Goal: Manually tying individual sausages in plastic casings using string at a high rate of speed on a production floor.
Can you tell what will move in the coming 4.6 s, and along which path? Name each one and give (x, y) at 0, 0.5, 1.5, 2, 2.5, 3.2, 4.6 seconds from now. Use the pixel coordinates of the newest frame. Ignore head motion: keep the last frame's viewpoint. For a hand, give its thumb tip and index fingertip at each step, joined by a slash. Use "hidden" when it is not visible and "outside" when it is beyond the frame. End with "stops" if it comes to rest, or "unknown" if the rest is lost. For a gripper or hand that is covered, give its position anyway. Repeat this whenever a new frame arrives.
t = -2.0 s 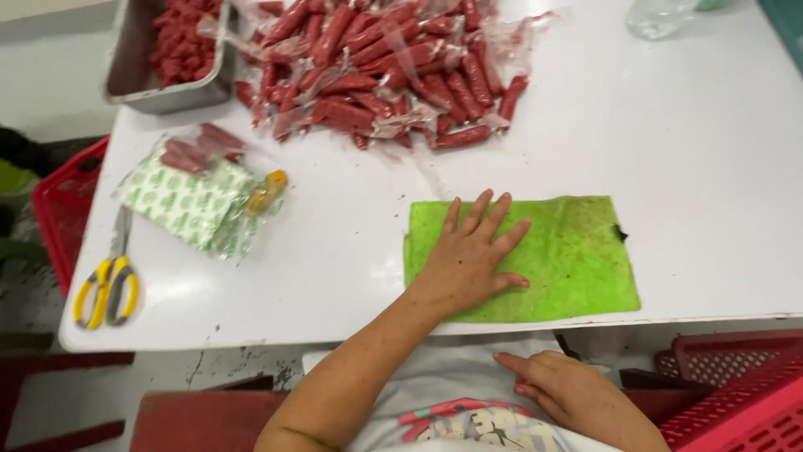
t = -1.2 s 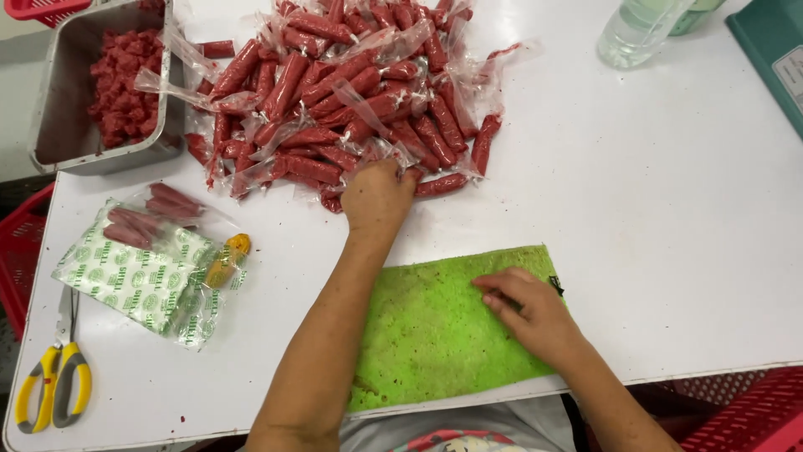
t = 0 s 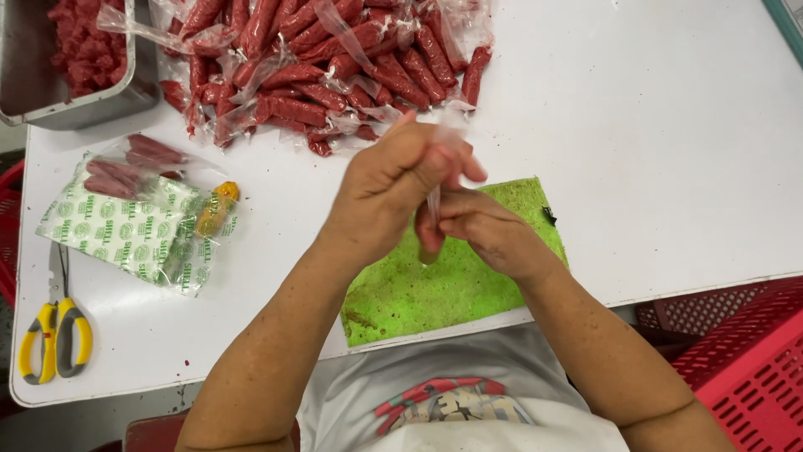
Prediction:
yellow wrapped sausage-shaped piece: (217, 208) (217, 208) (217, 208) (217, 208) (353, 207) (377, 227) (306, 160)
red sausage in plastic casing: (429, 235) (433, 235) (400, 249) (427, 246) (429, 217) (431, 210) (446, 226)
left hand: (449, 152)/(479, 175) (346, 247)/(387, 249) (442, 263)/(455, 280) (411, 217)/(403, 226) (362, 225)/(341, 196) (368, 238)/(368, 230) (461, 266)/(451, 207)
right hand: (444, 227)/(429, 243) (425, 249)/(421, 255) (428, 234)/(425, 235) (429, 247)/(420, 250) (443, 207)/(436, 196) (444, 194)/(440, 184) (453, 238)/(441, 235)

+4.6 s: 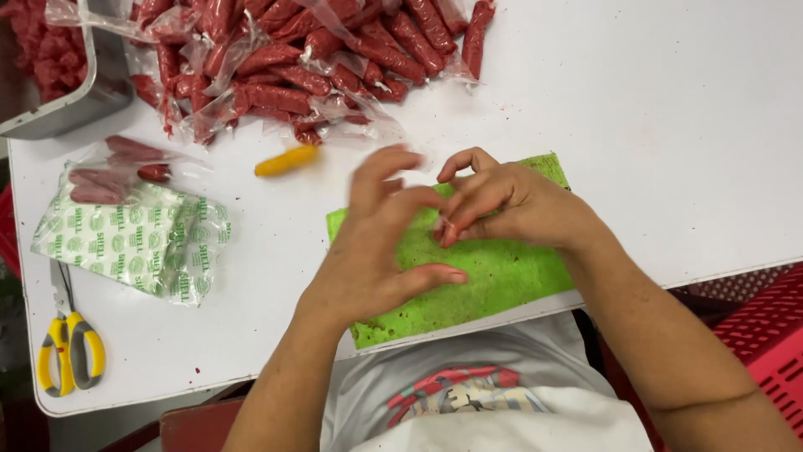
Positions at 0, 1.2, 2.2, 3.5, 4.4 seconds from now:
yellow wrapped sausage-shaped piece: (287, 161) (255, 141) stops
red sausage in plastic casing: (447, 232) (498, 256) outside stops
red sausage in plastic casing: (477, 38) (477, 38) hidden (441, 331) (461, 273)
left hand: (465, 279)/(451, 209) (446, 162)/(441, 170) (388, 80)/(418, 48) (449, 292)/(462, 310) (476, 304)/(459, 260)
right hand: (457, 241)/(443, 239) (477, 220)/(468, 252) (386, 136)/(381, 151) (472, 295)/(465, 292) (465, 276)/(461, 282)

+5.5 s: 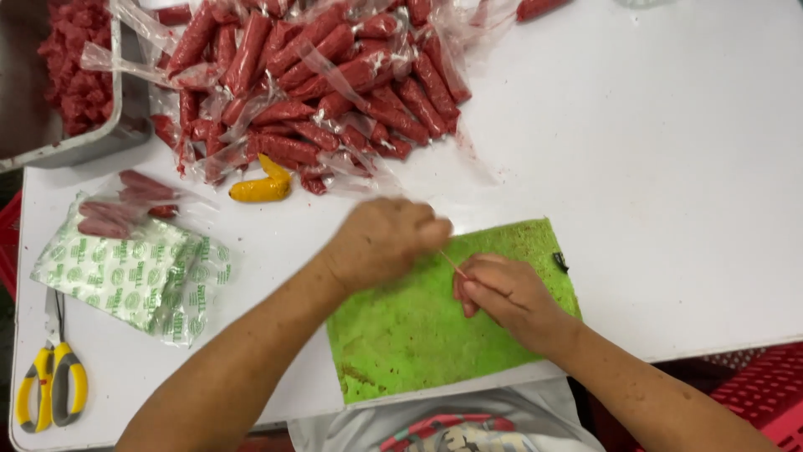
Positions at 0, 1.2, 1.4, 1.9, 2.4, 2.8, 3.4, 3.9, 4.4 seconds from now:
red sausage in plastic casing: (467, 295) (566, 160) stops
red sausage in plastic casing: hidden (420, 329) (445, 312) outside (443, 301) (440, 323) (433, 316) (544, 159) (586, 123)
red sausage in plastic casing: hidden (434, 95) (434, 95) (434, 95) (434, 95) (434, 95) (434, 95) (434, 95) (495, 187)
left hand: (428, 235)/(432, 232) (367, 370)/(416, 363) (384, 378)/(423, 408) (427, 402)/(440, 410) (418, 314)/(412, 314) (451, 362)/(432, 312) (443, 303)/(446, 319) (432, 142)/(468, 116) (507, 114)/(521, 94)
right hand: (464, 282)/(461, 308) (436, 338)/(440, 342) (420, 375)/(418, 378) (458, 437)/(439, 432) (447, 311)/(445, 311) (443, 336)/(430, 330) (437, 298)/(438, 283) (530, 141)/(528, 154) (510, 156)/(494, 152)

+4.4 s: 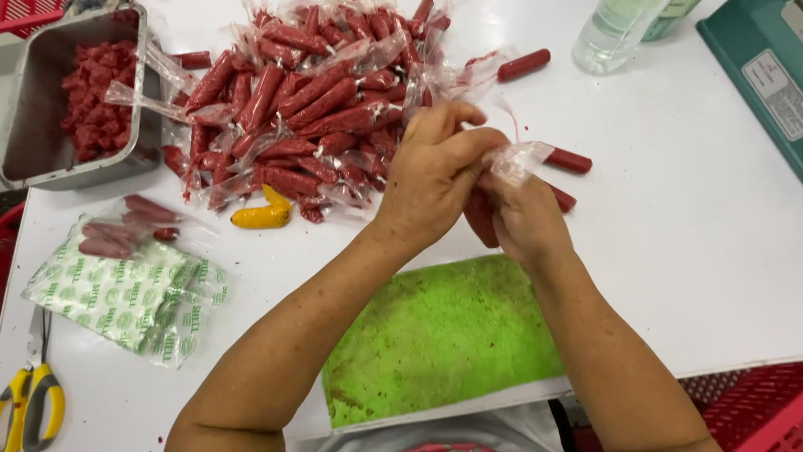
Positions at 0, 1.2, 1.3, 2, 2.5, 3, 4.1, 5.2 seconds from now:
red sausage in plastic casing: (481, 217) (408, 352) (413, 327) (431, 333) (430, 320) (473, 300) (554, 125) (554, 125)
red sausage in plastic casing: (443, 127) (443, 127) (443, 127) (443, 127) (443, 127) (443, 127) (433, 344) (435, 340)
left hand: (490, 152)/(502, 137) (448, 363)/(466, 389) (452, 359)/(456, 372) (447, 354)/(426, 324) (427, 323)/(433, 314) (444, 215)/(449, 217) (317, 385)/(384, 383) (425, 352)/(418, 337)
right hand: (494, 191)/(479, 187) (441, 346)/(441, 341) (437, 330)/(434, 327) (452, 345)/(422, 336) (415, 320)/(430, 291) (463, 265)/(453, 281) (451, 383)/(434, 386) (435, 351)/(430, 358)

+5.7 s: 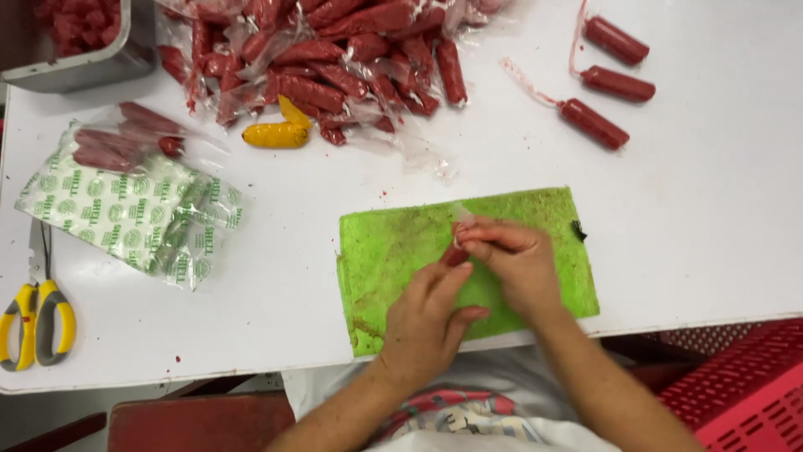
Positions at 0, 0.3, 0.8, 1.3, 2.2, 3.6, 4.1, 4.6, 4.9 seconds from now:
red sausage in plastic casing: (454, 255) (466, 245) (507, 185) (581, 92) stops
red sausage in plastic casing: hidden hidden hidden (469, 187) (484, 281) (386, 269) (232, 295) (177, 244) (142, 211)
left hand: (486, 302)/(462, 258) (473, 240)/(480, 229) (440, 88)/(454, 76) (451, 222)/(454, 212) (495, 285)/(493, 271) (419, 301)/(418, 251) (242, 330)/(269, 239) (155, 290)/(172, 278) (136, 218)/(130, 200)
right hand: (456, 254)/(458, 241) (458, 247)/(473, 224) (495, 135)/(482, 142) (509, 157)/(450, 159) (550, 246)/(523, 224) (403, 270)/(399, 286) (244, 247)/(268, 253) outside (86, 185)/(93, 193)

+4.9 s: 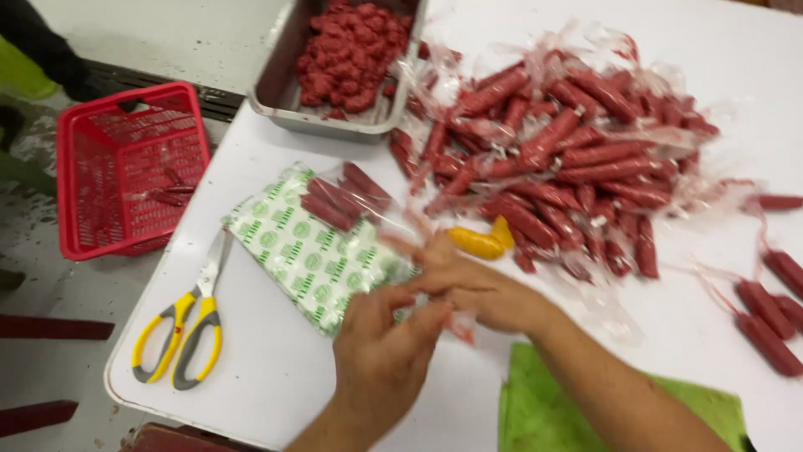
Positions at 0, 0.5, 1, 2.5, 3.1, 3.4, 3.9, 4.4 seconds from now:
red sausage in plastic casing: (449, 314) (639, 446) (643, 449) hidden outside outside outside outside
red sausage in plastic casing: (646, 246) (646, 246) (646, 246) (646, 246) (646, 246) (646, 246) (651, 228) (671, 410)
left hand: (436, 316)/(447, 302) (613, 417)/(602, 425) outside outside/(666, 451) outside/(655, 441) outside (673, 275)/(703, 229) outside/(686, 364)
right hand: (422, 278)/(380, 267) (632, 430)/(632, 448) outside (601, 393)/(589, 345) (607, 445)/(638, 410) outside/(633, 423) (797, 322)/outside (707, 376)/(679, 389)

